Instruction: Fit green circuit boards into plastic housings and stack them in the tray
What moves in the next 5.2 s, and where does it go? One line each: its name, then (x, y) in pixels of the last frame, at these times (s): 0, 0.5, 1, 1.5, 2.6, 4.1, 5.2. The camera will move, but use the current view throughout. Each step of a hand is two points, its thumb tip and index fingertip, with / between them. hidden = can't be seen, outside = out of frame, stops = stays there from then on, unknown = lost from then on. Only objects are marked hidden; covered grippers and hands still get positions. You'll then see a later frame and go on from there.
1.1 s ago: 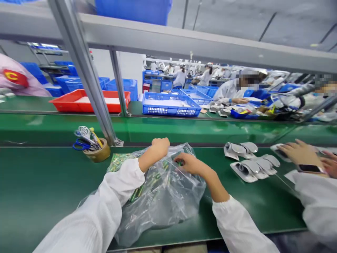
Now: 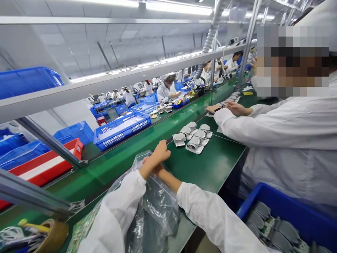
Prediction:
grey and white plastic housing: (179, 139) (177, 139) (144, 147) (144, 155) stops
small green stick-shaped part: hidden hidden (159, 152) (158, 153) (156, 155) (154, 159) (153, 157)
left hand: (167, 152)/(167, 143) (179, 145)/(174, 139) (146, 146)/(142, 147) (153, 160)/(141, 150) (153, 162)/(146, 150) (152, 161)/(147, 153) (152, 161)/(148, 153)

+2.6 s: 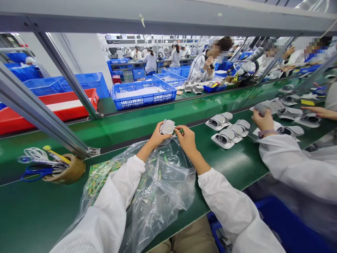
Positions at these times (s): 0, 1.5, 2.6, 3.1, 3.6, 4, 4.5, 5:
small green stick-shaped part: hidden hidden hidden hidden (164, 153) (179, 131) stops
right hand: (176, 129)/(175, 129) (181, 130)/(178, 127) (176, 131)/(176, 131) (176, 132)/(177, 133) (165, 152)/(163, 153) (178, 134)/(179, 131) (181, 133)/(176, 128) (178, 132)/(179, 129)

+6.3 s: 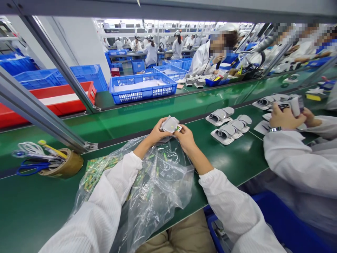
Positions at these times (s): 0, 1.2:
grey and white plastic housing: (171, 125) (167, 114)
left hand: (173, 134)/(170, 119) (172, 122)/(161, 115)

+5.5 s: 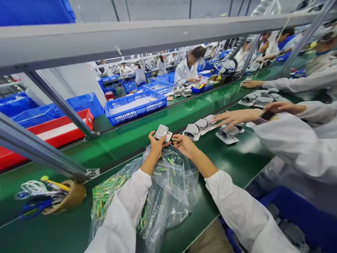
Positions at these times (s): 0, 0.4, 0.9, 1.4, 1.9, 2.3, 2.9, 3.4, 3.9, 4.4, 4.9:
small green stick-shaped part: (173, 143) (173, 136) (174, 136) (173, 140) (170, 142) (169, 140) (168, 140) (168, 138) hidden hidden hidden
small green stick-shaped part: hidden hidden hidden hidden hidden hidden (170, 149) (166, 149) (169, 139) (170, 139) (172, 140)
left hand: (167, 135)/(155, 133) (169, 136)/(158, 133) (172, 139)/(161, 133) (171, 139)/(165, 132) (170, 138)/(163, 132) (169, 136)/(161, 132) (167, 136)/(160, 133) (166, 135)/(160, 133) (167, 136)/(160, 132) stops
right hand: (174, 141)/(174, 136) (170, 137)/(173, 137) (174, 136)/(174, 135) (173, 139)/(174, 142) (177, 141)/(172, 140) (176, 137)/(177, 134) (172, 150)/(168, 148) (169, 152)/(166, 151) (169, 139)/(167, 138) (167, 142)/(166, 143) (166, 141)/(171, 137)

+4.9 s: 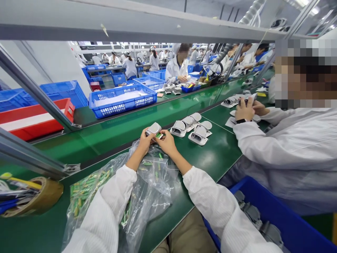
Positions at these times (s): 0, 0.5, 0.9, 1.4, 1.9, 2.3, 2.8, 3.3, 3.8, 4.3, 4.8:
grey and white plastic housing: (154, 130) (156, 131) (156, 131) (154, 129) (154, 130) (155, 130) (156, 130) (157, 125) (279, 237) outside outside
right hand: (153, 137)/(159, 133) (156, 138)/(158, 133) (158, 135)/(158, 136) (153, 134)/(156, 141) (155, 137)/(159, 143) (156, 137)/(159, 132) (156, 136)/(162, 132) (154, 133)/(160, 119) (278, 252)/(290, 235) outside outside

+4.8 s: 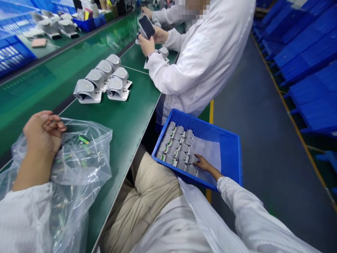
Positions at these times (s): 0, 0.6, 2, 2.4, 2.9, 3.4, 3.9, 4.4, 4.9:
grey and white plastic housing: (87, 91) (87, 91) (75, 105) (19, 120) (37, 122) (39, 122) (43, 120) (47, 118) (43, 119)
small green stick-shaped part: hidden hidden hidden (17, 143) (47, 118) (52, 122) (54, 125) (58, 126) (60, 127)
left hand: (50, 115)/(48, 115) (41, 124)/(42, 122) (78, 105)/(66, 105) (28, 118)/(20, 123) (16, 124)/(22, 125) (14, 123)/(32, 123) (25, 122)/(35, 123) (32, 122)/(39, 121) (29, 120)/(31, 120)
right hand: (192, 161)/(192, 156) (82, 147)/(81, 146) unknown

